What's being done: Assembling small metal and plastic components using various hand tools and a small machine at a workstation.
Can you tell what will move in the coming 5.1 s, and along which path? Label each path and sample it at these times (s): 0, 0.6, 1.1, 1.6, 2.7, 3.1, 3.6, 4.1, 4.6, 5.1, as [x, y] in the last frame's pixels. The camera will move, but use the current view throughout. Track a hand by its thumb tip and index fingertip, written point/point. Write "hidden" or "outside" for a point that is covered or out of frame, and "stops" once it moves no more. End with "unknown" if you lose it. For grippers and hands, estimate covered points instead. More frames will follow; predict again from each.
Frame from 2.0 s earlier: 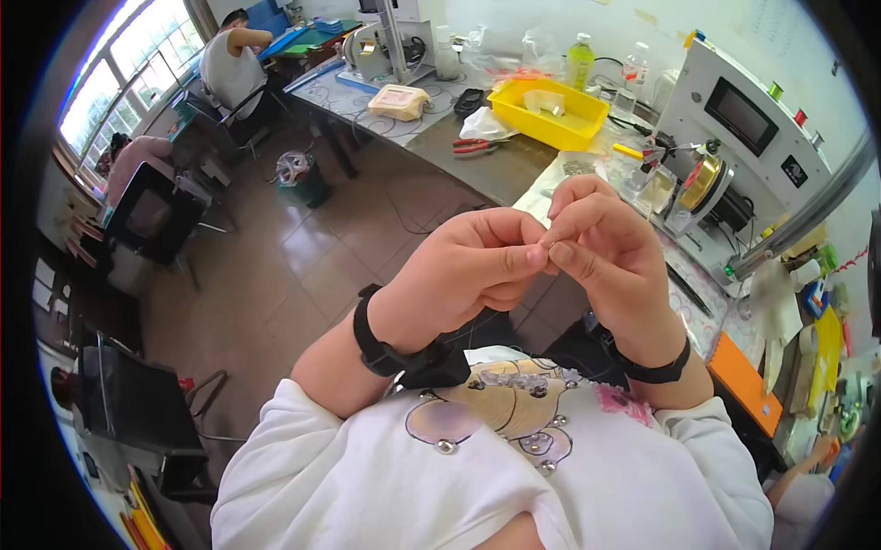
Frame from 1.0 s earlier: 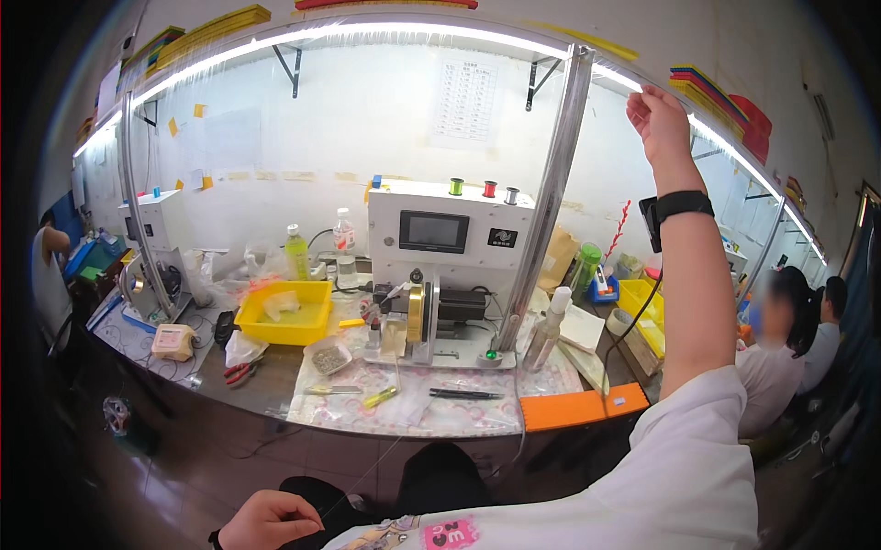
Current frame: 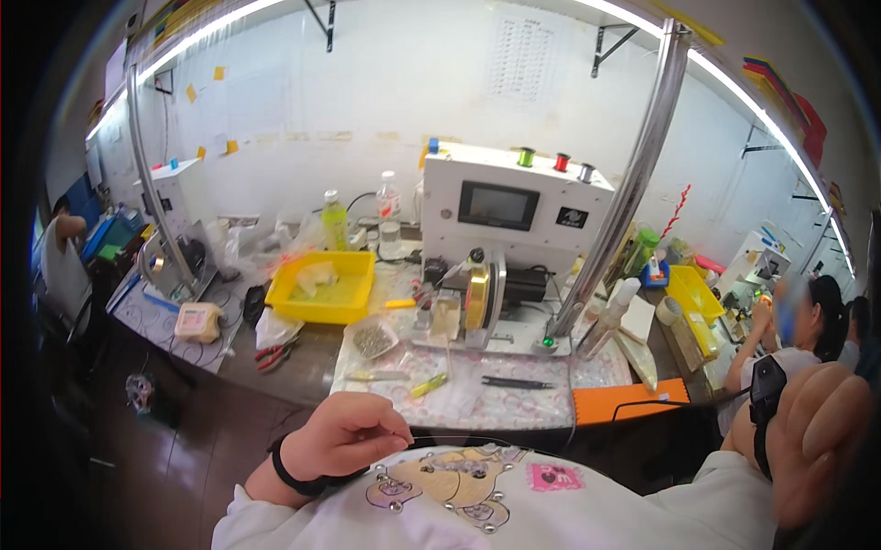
thin clear fishing line: [447, 440] [432, 381] hidden hidden [462, 326] [459, 328] [417, 360] [434, 344] [447, 332] [453, 343]
left hand: [396, 441]/[399, 440] [411, 421]/[413, 419] [415, 400]/[412, 404] [415, 380]/[416, 381] [433, 377]/[428, 379] [430, 380]/[427, 382] [404, 384]/[407, 384] [362, 322]/[361, 322] [434, 332]/[432, 331] [443, 344]/[440, 342]

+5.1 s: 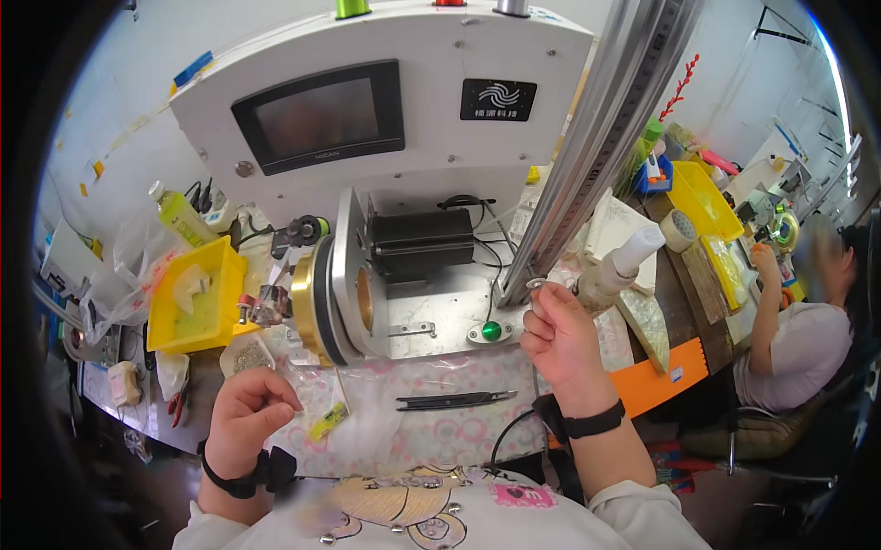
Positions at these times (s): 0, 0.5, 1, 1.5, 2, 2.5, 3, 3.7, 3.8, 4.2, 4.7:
thin clear fishing line: [306, 410] [334, 388] [329, 393] [311, 389] [333, 346] [151, 377] [206, 365] [237, 353] [242, 350] [239, 349] [233, 345]
left hand: [292, 413]/[291, 404] [313, 398]/[313, 392] [310, 398]/[312, 394] [298, 402]/[301, 398] [315, 375]/[319, 351] [147, 374]/[152, 376] [202, 368]/[204, 371] [235, 364]/[235, 356] [236, 362]/[236, 352] [235, 360]/[235, 351] [214, 345]/[213, 338]
right hand: [544, 288]/[540, 293] [541, 294]/[544, 294] [533, 300]/[529, 298] [508, 293]/[502, 293] [404, 300]/[398, 293] [298, 450]/[296, 438] [275, 365]/[272, 359] [249, 351]/[248, 347] [250, 350]/[249, 346] [248, 353]/[248, 348] [259, 352]/[260, 344]

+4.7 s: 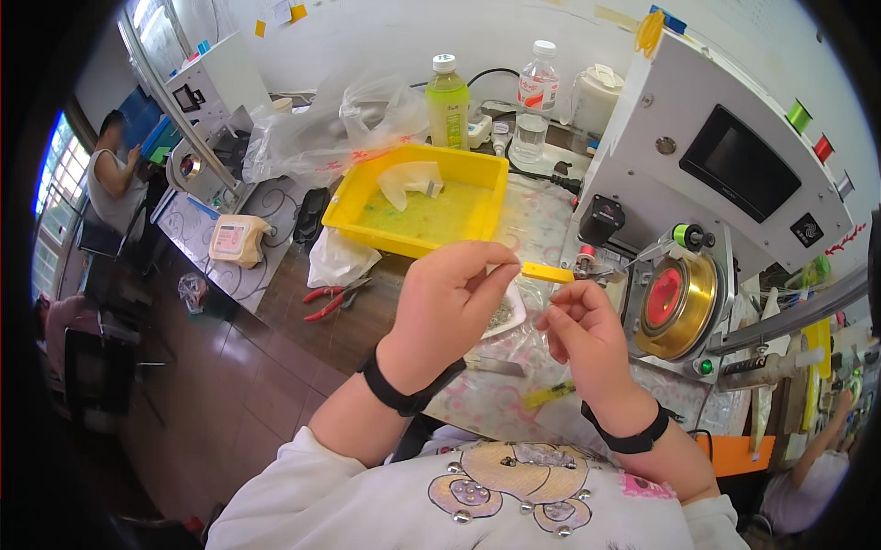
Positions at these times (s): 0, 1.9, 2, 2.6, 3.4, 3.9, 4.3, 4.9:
thin clear fishing line: [530, 289] [589, 253] [589, 253] [596, 254] [608, 290] [617, 327] [615, 332] [603, 326]
small metal fishhook: [548, 308] [605, 275] [604, 275] [613, 272] hidden hidden hidden hidden
yellow-handled clamp lever: [548, 274] hidden hidden [564, 283] stops
left hand: [516, 280]/[512, 270] [570, 226]/[570, 228] [571, 227]/[571, 227] [576, 230]/[576, 228] [522, 209]/[534, 218] [611, 339]/[606, 348] [612, 345]/[604, 353] [600, 336]/[593, 345]
right hand: [554, 308]/[556, 300] [607, 271]/[611, 277] [608, 272]/[611, 278] [625, 274]/[618, 283] [608, 390]/[605, 388] [759, 364]/[762, 360] [724, 355]/[715, 343] [726, 396]/[733, 382]

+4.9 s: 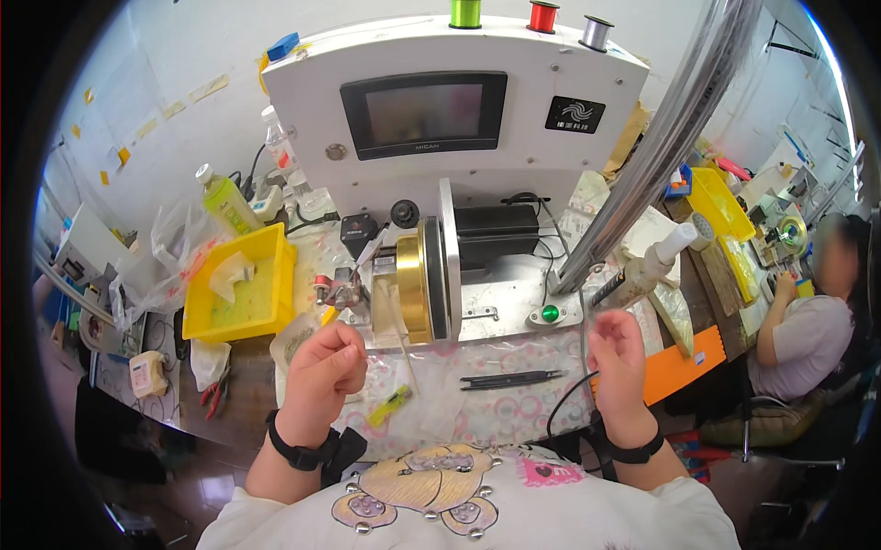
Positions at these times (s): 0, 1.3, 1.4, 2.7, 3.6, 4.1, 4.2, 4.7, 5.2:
thin clear fishing line: [354, 337] [408, 305] [407, 306] [351, 302] [349, 286] hidden hidden hidden hidden
brass winding wheel with green thread spool: [410, 289] [410, 289] [410, 289] [410, 289] [410, 289] [410, 289] [410, 289] [421, 285] [447, 273]
left hand: [351, 348]/[356, 356] [400, 327]/[415, 281] [401, 326]/[419, 280] [345, 307]/[323, 299] [333, 282]/[316, 277] [251, 317]/[237, 292] [209, 300]/[194, 279] [365, 270]/[364, 264] [385, 258]/[386, 249]
right hand: [591, 332]/[594, 314] [498, 253]/[478, 256] [493, 253]/[476, 254] [608, 275]/[614, 263] [632, 267]/[624, 258] [591, 318]/[592, 284] [516, 300]/[513, 258] [400, 216]/[420, 195] [421, 203]/[435, 186]

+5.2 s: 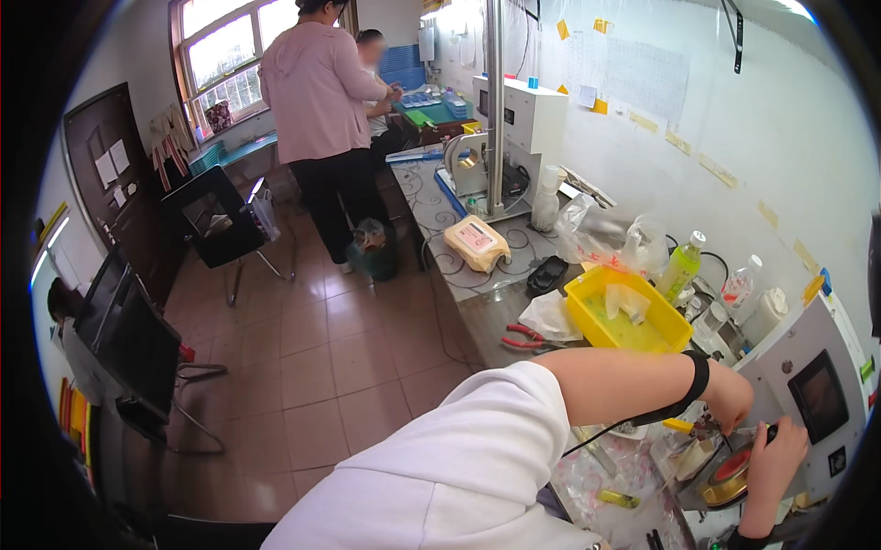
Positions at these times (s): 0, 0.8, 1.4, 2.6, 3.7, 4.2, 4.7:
left hand: [722, 433]/[723, 426] [730, 427]/[726, 425] [685, 471]/[691, 464] [720, 418]/[720, 412] [721, 426]/[721, 420] [694, 463]/[690, 460] [684, 470]/[685, 467]
right hand: [766, 431]/[779, 431] [769, 436]/[780, 425] [775, 433]/[800, 403] [695, 453]/[689, 454] [715, 450]/[708, 441] [674, 549]/[673, 532] unknown

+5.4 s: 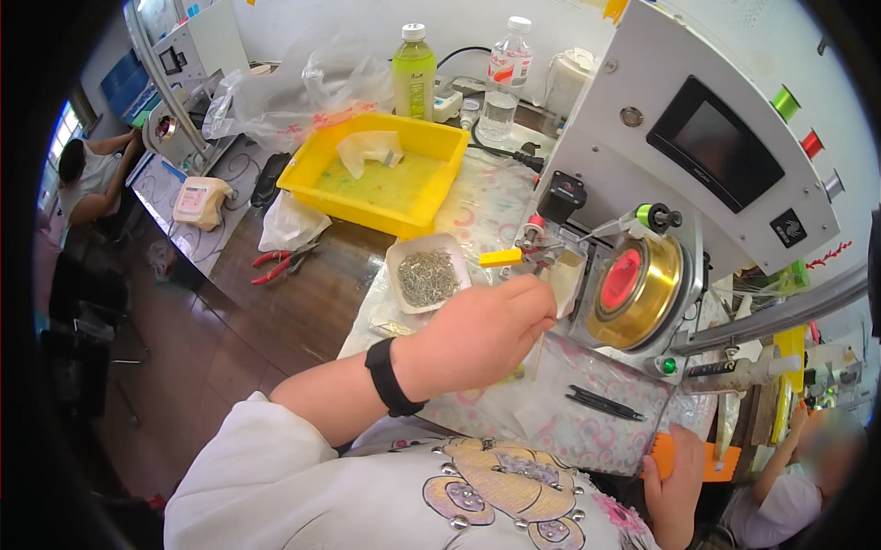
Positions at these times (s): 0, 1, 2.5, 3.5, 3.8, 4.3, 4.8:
thin pale stick: hidden [577, 308] [564, 305] [537, 347] stops
left hand: [539, 326]/[541, 318] [526, 343]/[541, 330] [528, 339]/[543, 326] [531, 323]/[536, 316] [537, 318]/[537, 310] [517, 177]/[521, 193] [504, 196]/[504, 208]
right hand: [650, 463]/[673, 429] [580, 389]/[572, 362] [569, 388]/[563, 358] [651, 413]/[669, 377] [693, 441]/[715, 412] [674, 441]/[688, 425] [673, 441]/[688, 424]

